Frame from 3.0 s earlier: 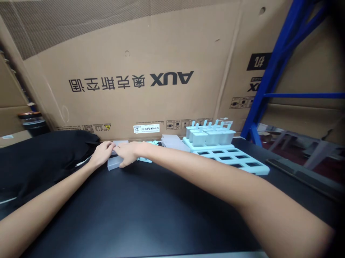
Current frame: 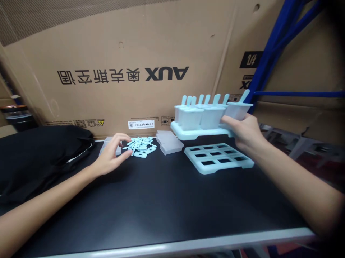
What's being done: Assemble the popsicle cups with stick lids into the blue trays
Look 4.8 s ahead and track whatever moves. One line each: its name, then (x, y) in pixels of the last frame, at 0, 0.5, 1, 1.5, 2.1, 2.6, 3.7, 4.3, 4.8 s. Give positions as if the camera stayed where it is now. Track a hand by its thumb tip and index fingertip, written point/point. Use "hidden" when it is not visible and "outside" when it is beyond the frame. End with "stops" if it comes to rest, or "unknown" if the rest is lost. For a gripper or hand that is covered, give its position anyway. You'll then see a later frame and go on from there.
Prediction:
light blue popsicle tray: (202, 130) (188, 192) (181, 205) (182, 194) (183, 191) (181, 189) stops
translucent popsicle cup: (236, 114) (224, 176) (226, 208) (200, 124) (156, 126) (148, 126) (111, 129) (107, 136) (108, 137)
blue stick lid: (240, 102) (225, 164) (229, 194) (196, 109) (149, 127) hidden hidden hidden hidden
translucent popsicle cup: (222, 113) (206, 161) (209, 182) (205, 173) (204, 168) (200, 166) stops
blue stick lid: (224, 103) (206, 152) (209, 172) (204, 162) (203, 159) (199, 157) stops
translucent popsicle cup: hidden (196, 151) (199, 166) (195, 158) (192, 154) (189, 152) stops
blue stick lid: hidden (196, 144) (199, 160) (195, 152) (193, 149) (189, 147) stops
translucent popsicle cup: hidden (176, 156) (176, 167) (176, 160) (176, 158) (173, 157) stops
blue stick lid: hidden (176, 149) (176, 160) (176, 154) (177, 152) stops
translucent popsicle cup: hidden (184, 166) (181, 181) (181, 172) (183, 169) (180, 167) stops
blue stick lid: hidden (184, 157) (181, 172) (181, 164) (183, 161) (180, 160) stops
translucent popsicle cup: (212, 118) (193, 184) (187, 205) (187, 192) (191, 187) (187, 185) stops
blue stick lid: (214, 105) (194, 170) (188, 190) (189, 178) (192, 174) (190, 172) stops
popsicle cup with blue stick lid: (190, 117) (166, 188) (153, 199) (159, 190) (165, 188) stops
popsicle cup with blue stick lid: hidden (160, 168) (152, 178) (156, 170) (160, 169) (156, 168) stops
popsicle cup with blue stick lid: hidden (155, 157) (152, 164) (154, 159) stops
left hand: (131, 152)/(132, 142) (147, 222)/(152, 174) (130, 233)/(158, 180) (137, 221)/(161, 170) (142, 207)/(153, 178) (141, 203)/(153, 177) (133, 167)/(138, 168) stops
right hand: (218, 119)/(222, 114) (202, 179)/(203, 175) (202, 205)/(206, 199) (191, 130)/(197, 120) (151, 136)/(153, 124) (143, 133)/(147, 123) (115, 135)/(112, 125) (112, 141)/(107, 132) (106, 127)/(106, 122)

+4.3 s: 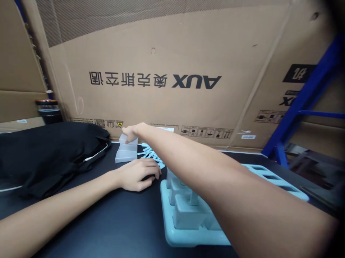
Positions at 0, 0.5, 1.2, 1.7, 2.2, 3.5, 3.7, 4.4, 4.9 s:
light blue popsicle tray: (197, 219) (197, 219) (217, 216) (214, 216) (221, 223) (228, 227) stops
translucent popsicle cup: (241, 195) (241, 195) (231, 186) (228, 184) (246, 141) (173, 134) (152, 130) (125, 143) (128, 143)
blue stick lid: (241, 184) (241, 184) (232, 175) (229, 173) (260, 124) hidden hidden hidden hidden
translucent popsicle cup: (231, 176) (231, 176) (225, 171) (222, 170) (232, 183) (230, 182) (230, 182) hidden hidden
blue stick lid: (231, 170) (231, 170) (226, 164) (222, 163) (232, 171) (232, 171) (232, 171) hidden hidden
translucent popsicle cup: (203, 176) (203, 176) (201, 172) (199, 171) (204, 176) (211, 177) stops
blue stick lid: (204, 169) (204, 169) (201, 165) (199, 164) (204, 168) (212, 169) stops
translucent popsicle cup: (213, 191) (213, 191) (210, 185) (208, 184) (213, 191) (218, 192) stops
blue stick lid: (214, 182) (214, 182) (211, 176) (209, 176) (214, 183) (220, 184) stops
translucent popsicle cup: (225, 217) (225, 217) (221, 208) (219, 205) (222, 219) (229, 222) stops
blue stick lid: (228, 201) (228, 201) (222, 193) (220, 190) (224, 202) (234, 205) stops
popsicle cup with blue stick lid: (189, 211) (189, 211) (191, 207) (189, 204) (188, 211) (198, 216) stops
popsicle cup with blue stick lid: (180, 188) (180, 188) (185, 184) (183, 183) (184, 187) (191, 187) stops
popsicle cup with blue stick lid: (172, 176) (172, 176) (181, 170) (178, 169) (181, 169) (184, 170) stops
left hand: (151, 179)/(160, 182) (152, 178)/(158, 181) (184, 170)/(188, 168) (180, 168)/(183, 165) (179, 171)/(185, 167) (181, 171)/(185, 167) (181, 171)/(185, 167) (176, 166)/(183, 162) (128, 142)/(126, 133)
right hand: (129, 145)/(125, 134) (128, 130)/(127, 125) (230, 193)/(234, 179) (224, 191)/(228, 172) (236, 137)/(234, 124) (170, 144)/(163, 139) (155, 139)/(150, 129) (123, 153)/(122, 140) (138, 153)/(136, 138)

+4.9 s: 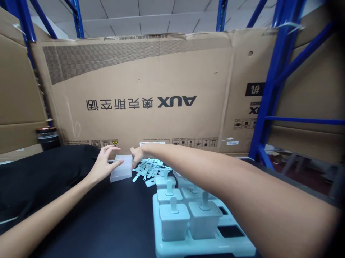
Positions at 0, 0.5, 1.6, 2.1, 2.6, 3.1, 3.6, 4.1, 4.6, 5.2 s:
translucent popsicle cup: hidden hidden (209, 187) (208, 182) (180, 145) (169, 144) (169, 152) (164, 156) (119, 162) (117, 167)
blue stick lid: hidden hidden (206, 176) (207, 171) (177, 134) (162, 143) (162, 152) hidden hidden hidden
left hand: (122, 160)/(120, 152) (125, 163)/(123, 154) (122, 175)/(122, 170) (136, 187)/(141, 177) (162, 210)/(165, 204) (125, 164)/(124, 159) (121, 162)/(120, 159) (122, 162)/(120, 159) (111, 152)/(118, 154) (108, 151)/(118, 154)

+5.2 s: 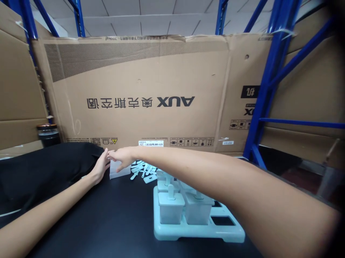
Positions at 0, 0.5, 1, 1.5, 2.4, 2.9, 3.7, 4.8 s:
translucent popsicle cup: (189, 179) (189, 179) (189, 179) (191, 181) (192, 171) (172, 148) (166, 147) (173, 151)
blue stick lid: (189, 172) (189, 172) (189, 172) (192, 175) (194, 160) (166, 149) hidden hidden
left hand: (108, 148)/(117, 151) (112, 150)/(116, 150) (127, 175)/(132, 167) (128, 172)/(128, 165) (156, 202)/(160, 184) (152, 194)/(160, 178) (124, 173)/(128, 162) (124, 175)/(131, 167)
right hand: (116, 172)/(110, 161) (120, 155)/(124, 151) (199, 181)/(191, 173) (191, 195)/(187, 188) (188, 176)/(182, 168) (168, 157)/(165, 147) (158, 151)/(158, 144) (172, 155)/(167, 149)

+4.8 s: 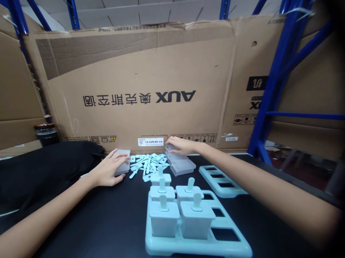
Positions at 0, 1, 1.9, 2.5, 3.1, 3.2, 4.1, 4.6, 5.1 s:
translucent popsicle cup: (189, 199) (189, 199) (197, 201) (192, 200) (194, 185) (204, 174) (178, 155) (166, 148) (164, 147)
blue stick lid: (190, 190) (190, 190) (198, 192) (193, 191) (200, 167) (208, 156) (174, 152) (160, 148) hidden
left hand: (122, 174)/(130, 165) (126, 172)/(129, 169) (132, 173)/(137, 166) (157, 210)/(161, 187) (156, 212)/(159, 189) (155, 213)/(160, 187) (156, 215)/(163, 180) stops
right hand: (172, 152)/(167, 147) (206, 214)/(180, 197) (193, 214)/(189, 201) (182, 206)/(179, 200) (188, 173)/(185, 172) (193, 162)/(194, 159) (176, 164)/(179, 149) (162, 158)/(157, 144) (163, 154)/(153, 141)

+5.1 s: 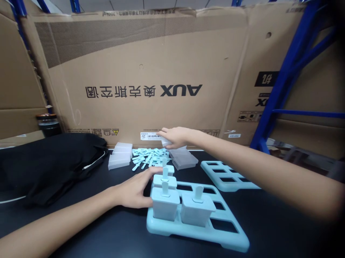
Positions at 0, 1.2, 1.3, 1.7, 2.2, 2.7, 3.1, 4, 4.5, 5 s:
light blue popsicle tray: (194, 213) (194, 213) (194, 213) (194, 213) (194, 213) (194, 213) (194, 213) (192, 210) (191, 206) (191, 206)
translucent popsicle cup: (168, 141) (178, 147) (178, 147) (180, 148) stops
translucent popsicle cup: (196, 214) (196, 214) (196, 214) (196, 214) (196, 214) (196, 214) (196, 214) (195, 206) (191, 201) (198, 178)
blue stick lid: (198, 199) (198, 199) (198, 199) (198, 199) (198, 199) (198, 199) (198, 199) (196, 192) (192, 187) (201, 165)
left hand: (158, 204)/(167, 172) (159, 204)/(167, 173) (159, 204)/(166, 173) (158, 204)/(166, 172) (160, 202)/(168, 172) (160, 202)/(168, 172) (160, 203)/(167, 172) (160, 198)/(163, 177) (160, 194)/(165, 178) (161, 198)/(168, 186)
right hand: (166, 148)/(157, 135) (179, 152)/(176, 144) (182, 149)/(179, 143) (187, 161)/(192, 153) (179, 166)/(186, 158) (178, 165)/(187, 158) (185, 160)/(190, 155) (199, 228)/(184, 207) (187, 216)/(184, 204) (191, 184)/(183, 177)

